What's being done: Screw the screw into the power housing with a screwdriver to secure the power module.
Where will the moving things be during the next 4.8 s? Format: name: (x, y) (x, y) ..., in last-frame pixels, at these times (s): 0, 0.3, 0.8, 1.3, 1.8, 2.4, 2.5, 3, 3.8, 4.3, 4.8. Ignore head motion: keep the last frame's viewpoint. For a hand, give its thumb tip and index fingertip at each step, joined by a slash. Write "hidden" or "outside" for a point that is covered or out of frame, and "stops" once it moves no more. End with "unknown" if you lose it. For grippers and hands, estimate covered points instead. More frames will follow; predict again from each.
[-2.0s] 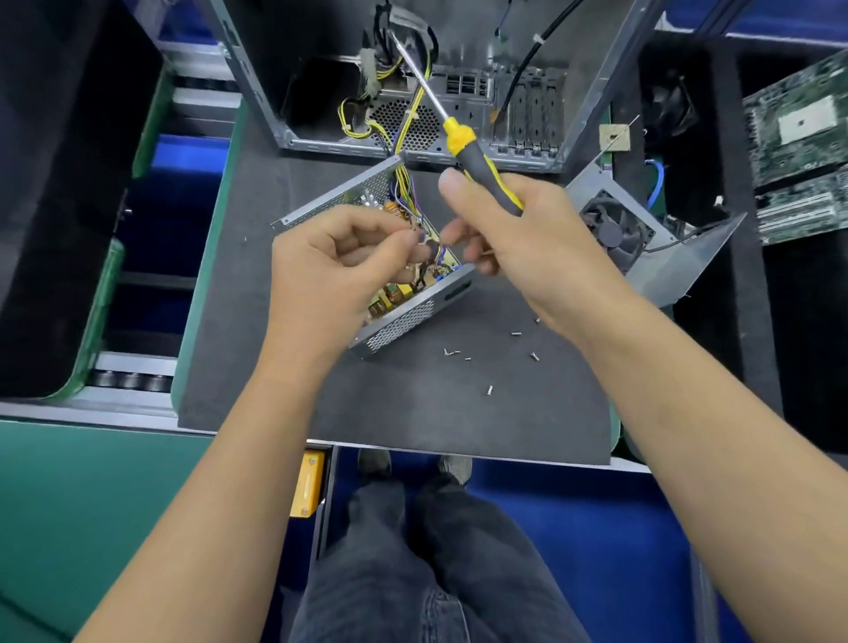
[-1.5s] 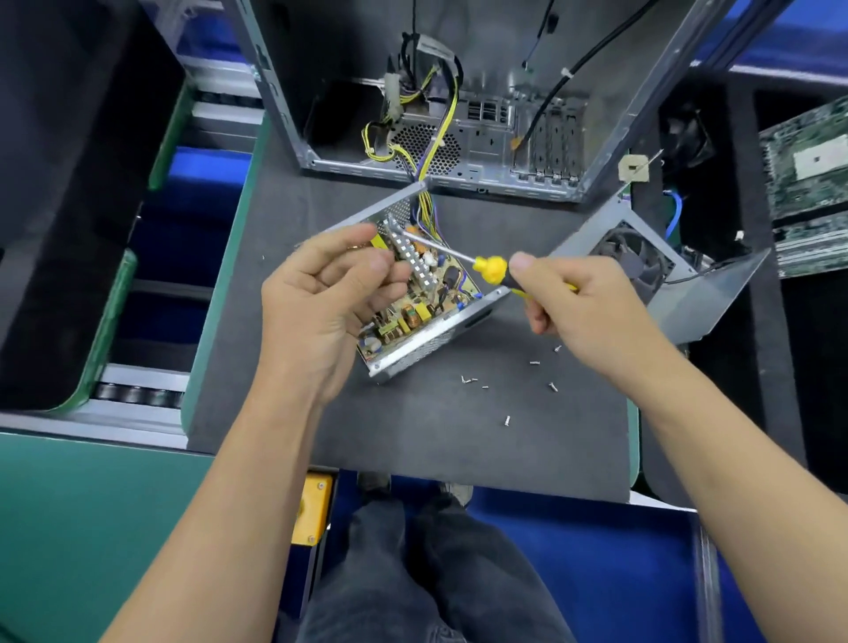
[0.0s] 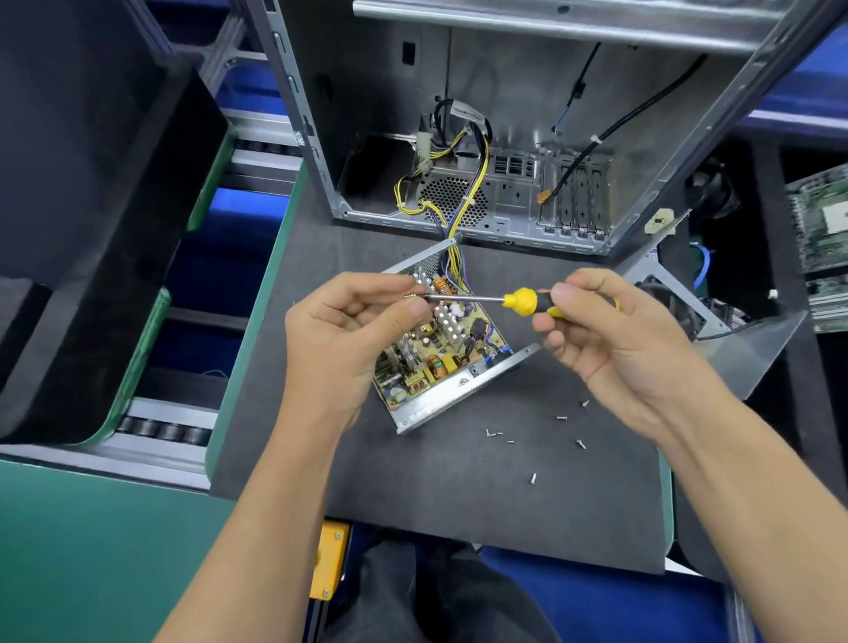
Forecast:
yellow and black screwdriver: (522, 301) (544, 271) (594, 264) (556, 291) (548, 292) (524, 297) (522, 296) (522, 307) (523, 305) (523, 304) (527, 300)
open metal power supply housing with circuit board: (435, 338) (435, 338) (435, 338) (435, 330) (436, 331) (431, 327) (431, 327) (422, 329) (430, 328) (428, 332) (430, 321)
small silver screw: (423, 296) (449, 288) (494, 293) (507, 321) (505, 321) hidden hidden hidden hidden hidden hidden
left hand: (426, 308)/(412, 281) (456, 304)/(445, 277) (463, 322)/(444, 272) (452, 335)/(436, 296) (451, 335)/(437, 299) (365, 300)/(352, 286) (352, 300)/(330, 281) (363, 340)/(333, 290) (364, 335)/(335, 289) (362, 332)/(342, 291) (492, 423)/(411, 240)
right hand: (558, 292)/(570, 284) (582, 241)/(581, 265) (611, 238)/(638, 247) (553, 279)/(588, 260) (536, 286)/(576, 265) (513, 277)/(540, 271) (504, 272)/(552, 275) (541, 311)/(539, 304) (518, 327)/(538, 307) (497, 281)/(542, 283) (553, 293)/(528, 284)

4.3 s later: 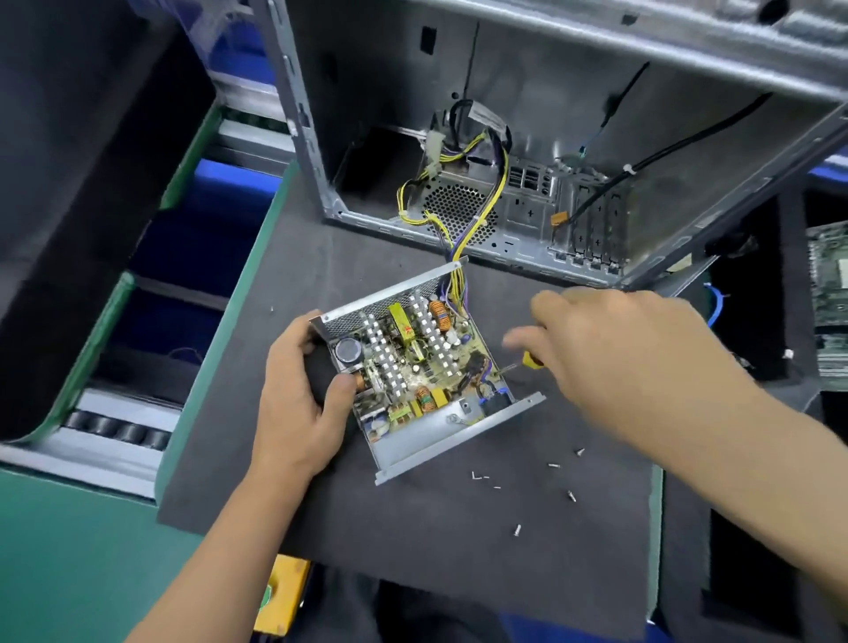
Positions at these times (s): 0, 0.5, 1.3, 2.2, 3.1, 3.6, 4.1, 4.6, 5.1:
yellow and black screwdriver: (531, 359) (534, 348) (524, 362) (523, 360) (519, 355) (524, 359) (563, 354) (513, 428) (499, 420)
open metal power supply housing with circuit board: (419, 369) (424, 368) (420, 368) (419, 370) (420, 369) (420, 367) (416, 367) (378, 334) (376, 351)
left hand: (344, 363)/(326, 311) (483, 494)/(411, 270) (445, 464)/(426, 275) (445, 461)/(428, 276) (445, 458)/(429, 277) (443, 463)/(430, 279) (397, 453)/(436, 279) (285, 353)/(361, 233) (332, 392)/(389, 306)
right hand: (505, 333)/(555, 334) (564, 344)/(538, 331) (506, 334)/(551, 322) (540, 352)/(524, 339) (521, 333)/(526, 324) (545, 348)/(525, 337) (562, 356)/(587, 325) (476, 498)/(517, 485) (489, 459)/(517, 479)

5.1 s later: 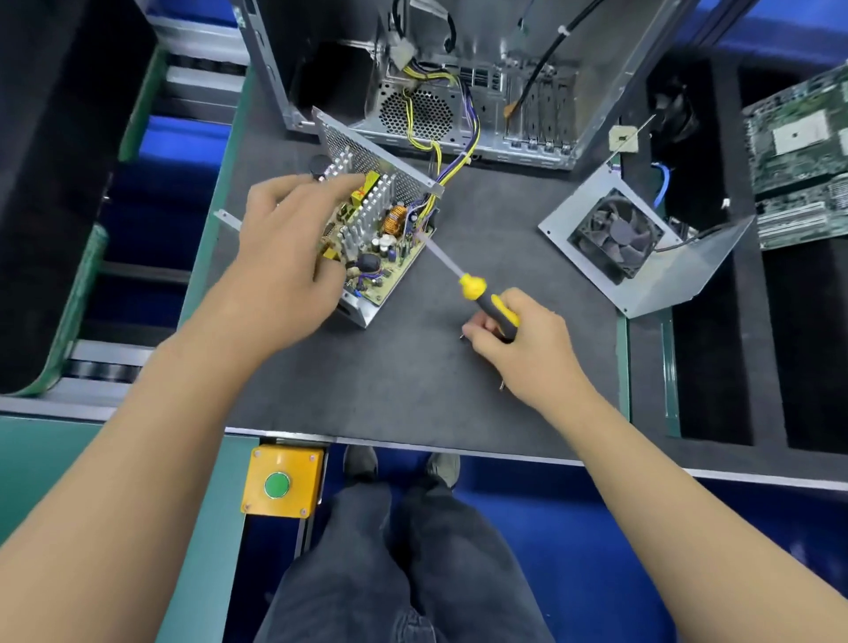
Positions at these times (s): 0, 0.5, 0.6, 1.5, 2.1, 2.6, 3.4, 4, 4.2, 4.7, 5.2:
yellow and black screwdriver: (473, 286) (562, 225) (568, 221) (575, 203) (535, 218) (558, 194) (558, 274) (551, 225) (540, 218) (557, 269) (561, 258)
small silver screw: hidden hidden (489, 291) (466, 268) (474, 279) (514, 243) hidden hidden hidden (464, 252) (470, 242)
left hand: (315, 262)/(356, 174) (479, 295)/(480, 284) (477, 289)/(483, 284) (473, 267)/(480, 272) (478, 284)/(484, 285) (443, 294)/(456, 300) (447, 319)/(457, 325) (487, 306)/(498, 296) (488, 301)/(496, 297) (456, 248)/(463, 235) (462, 253)/(471, 236)
right hand: (468, 325)/(494, 332) (491, 288)/(536, 296) (498, 286)/(533, 297) (506, 267)/(539, 279) (480, 279)/(513, 285) (527, 242)/(534, 247) (549, 312)/(573, 320) (496, 301)/(537, 303) (498, 287)/(535, 295) (588, 269)/(561, 269) (592, 257)/(567, 263)

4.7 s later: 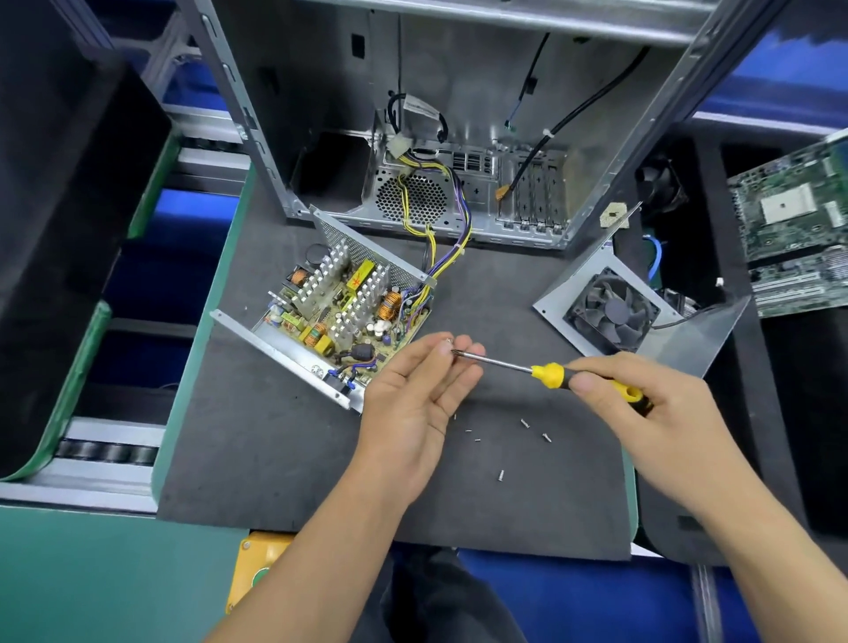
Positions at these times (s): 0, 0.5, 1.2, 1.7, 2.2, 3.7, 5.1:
yellow and black screwdriver: (550, 375) (553, 363) (556, 372) (538, 315) (525, 299) (446, 291) (424, 297)
small silver screw: (456, 351) (462, 340) (463, 352) (455, 322) (443, 317) hidden hidden
left hand: (448, 347)/(455, 335) (454, 351)/(463, 334) (454, 357)/(466, 344) (456, 323)/(458, 319) (453, 338)/(460, 330) (464, 398)/(460, 376) (257, 359)/(205, 322)
right hand: (581, 378)/(554, 374) (584, 365)/(560, 369) (585, 361)/(560, 377) (578, 307)/(594, 303) (566, 272)/(560, 288) (444, 279)/(451, 261) (412, 276)/(444, 254)

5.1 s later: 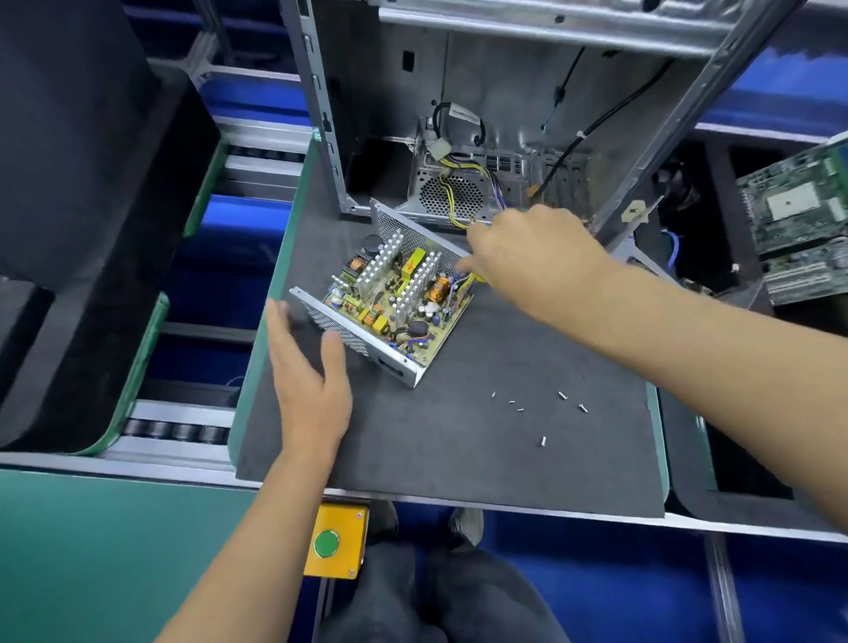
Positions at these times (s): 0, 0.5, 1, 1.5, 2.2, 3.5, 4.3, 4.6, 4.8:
yellow and black screwdriver: (477, 276) (478, 269) (548, 244) (405, 245) (387, 253) (358, 262) (360, 263) (358, 256) (357, 252)
open metal power supply housing with circuit board: (395, 292) (392, 291) (412, 304) (415, 309) (426, 316) stops
left hand: (329, 332)/(279, 302) (330, 326)/(310, 295) (363, 360)/(357, 363) (339, 330)/(349, 326) (374, 295)/(380, 291) (374, 289)/(378, 284) (377, 293)/(378, 290) stops
right hand: (468, 257)/(495, 238) (488, 263)/(498, 248) (543, 239)/(563, 233) (404, 220)/(425, 230) (378, 237)/(402, 242) (342, 239)/(348, 221) (338, 244)/(347, 219) (336, 235)/(348, 241) (365, 235)/(344, 214)

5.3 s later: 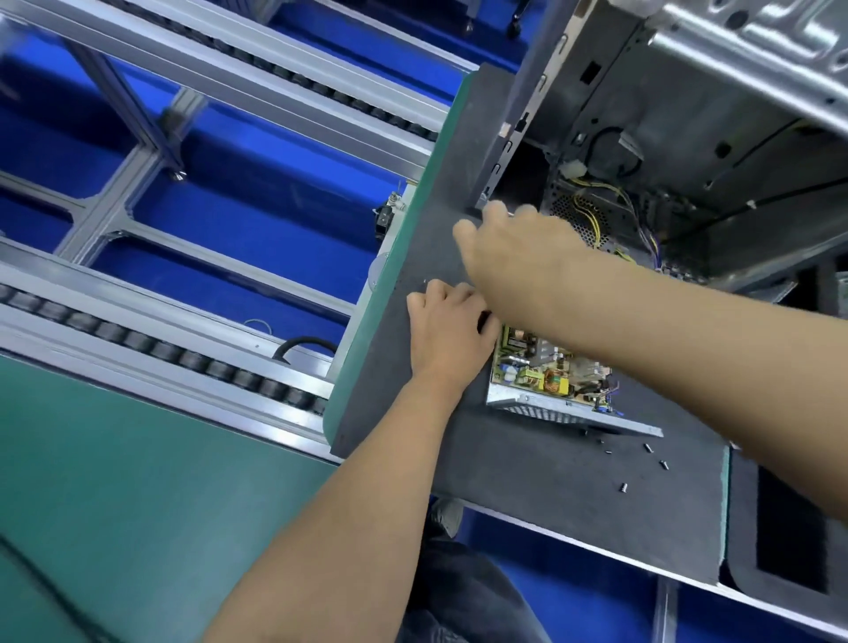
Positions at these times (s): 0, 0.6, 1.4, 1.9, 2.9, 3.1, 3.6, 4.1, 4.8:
yellow and black screwdriver: hidden hidden (524, 264) (529, 266) (537, 269) (538, 270) (539, 271) (552, 278) (547, 279)
left hand: (481, 306)/(480, 323) (499, 305)/(494, 305) (497, 306)/(495, 304) stops
right hand: (502, 263)/(487, 248) (509, 254)/(522, 246) (544, 248)/(532, 233) (507, 243)/(515, 232) (564, 255)/(552, 242) (545, 243)/(553, 260) (567, 244)/(551, 245) (555, 256)/(589, 265) (537, 257)/(564, 249)

